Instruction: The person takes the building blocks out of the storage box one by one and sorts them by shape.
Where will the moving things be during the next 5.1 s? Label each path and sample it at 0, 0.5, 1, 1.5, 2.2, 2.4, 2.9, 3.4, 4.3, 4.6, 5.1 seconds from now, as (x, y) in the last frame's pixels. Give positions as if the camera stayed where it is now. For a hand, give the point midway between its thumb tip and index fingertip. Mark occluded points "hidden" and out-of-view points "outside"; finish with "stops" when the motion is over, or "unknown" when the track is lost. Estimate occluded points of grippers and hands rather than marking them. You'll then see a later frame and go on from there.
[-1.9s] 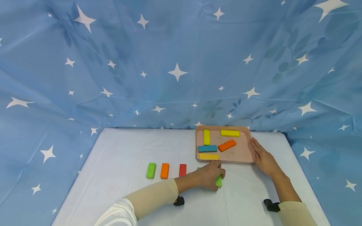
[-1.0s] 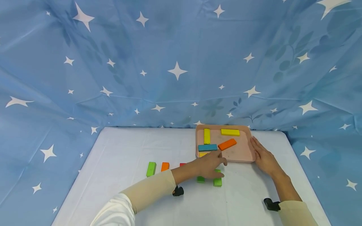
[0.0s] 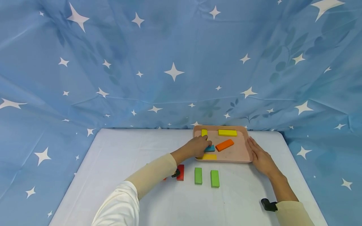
long blue block: (208, 149) (208, 149) (208, 148) (207, 147) (184, 153) (174, 158) (144, 176) (138, 195) (138, 201) stops
left hand: (211, 150) (211, 151) (212, 149) (212, 150) (190, 153) (179, 158) (150, 176) (143, 194) (144, 200) (144, 201) (144, 193)

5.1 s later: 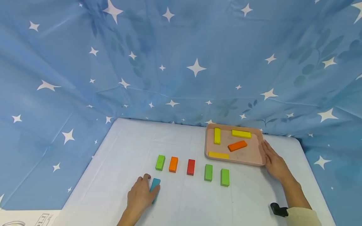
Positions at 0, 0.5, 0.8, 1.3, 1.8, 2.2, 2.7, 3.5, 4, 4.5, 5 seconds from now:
long yellow block: (217, 136) (217, 136) (217, 136) (217, 136) (217, 136) (219, 136) (218, 140) (219, 139) (219, 138) (207, 145) (191, 163)
left hand: (156, 184) (163, 172) (181, 167) (208, 152) (219, 137) (224, 135) (224, 135) (227, 137) (225, 137) (214, 142) (198, 162)

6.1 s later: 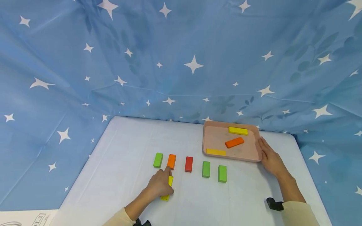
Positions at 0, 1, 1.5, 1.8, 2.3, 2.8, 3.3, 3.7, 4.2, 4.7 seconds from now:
left hand: (173, 185) (173, 185) (177, 176) (184, 167) (211, 152) (234, 148) (242, 145) (244, 144) (245, 144) (238, 146)

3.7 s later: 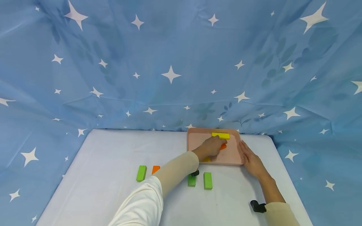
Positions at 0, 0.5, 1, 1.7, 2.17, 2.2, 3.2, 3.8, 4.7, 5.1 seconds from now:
long orange block: (221, 148) (220, 148) (214, 150) (194, 163) (185, 173) (185, 173) (171, 190) (172, 203) stops
left hand: (226, 148) (227, 147) (220, 151) (200, 163) (191, 172) (190, 173) (175, 190) (176, 198) stops

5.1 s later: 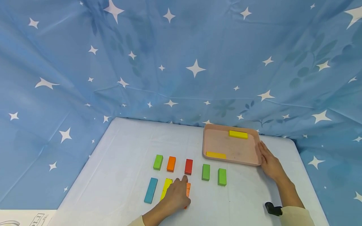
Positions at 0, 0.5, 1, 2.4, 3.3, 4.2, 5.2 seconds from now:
long golden yellow block: (215, 155) (215, 155) (215, 155) (218, 155) (218, 156) (216, 148) (204, 172)
left hand: (191, 191) (190, 188) (201, 178) (223, 155) (224, 156) (222, 147) (212, 167)

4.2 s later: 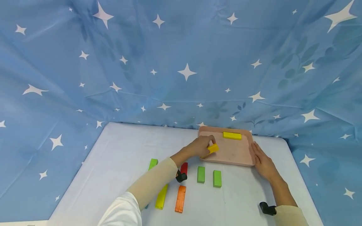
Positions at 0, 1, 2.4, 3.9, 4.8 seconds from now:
long golden yellow block: (210, 150) (199, 174) (199, 203) stops
left hand: (216, 148) (206, 169) (202, 198) (204, 184) (230, 143)

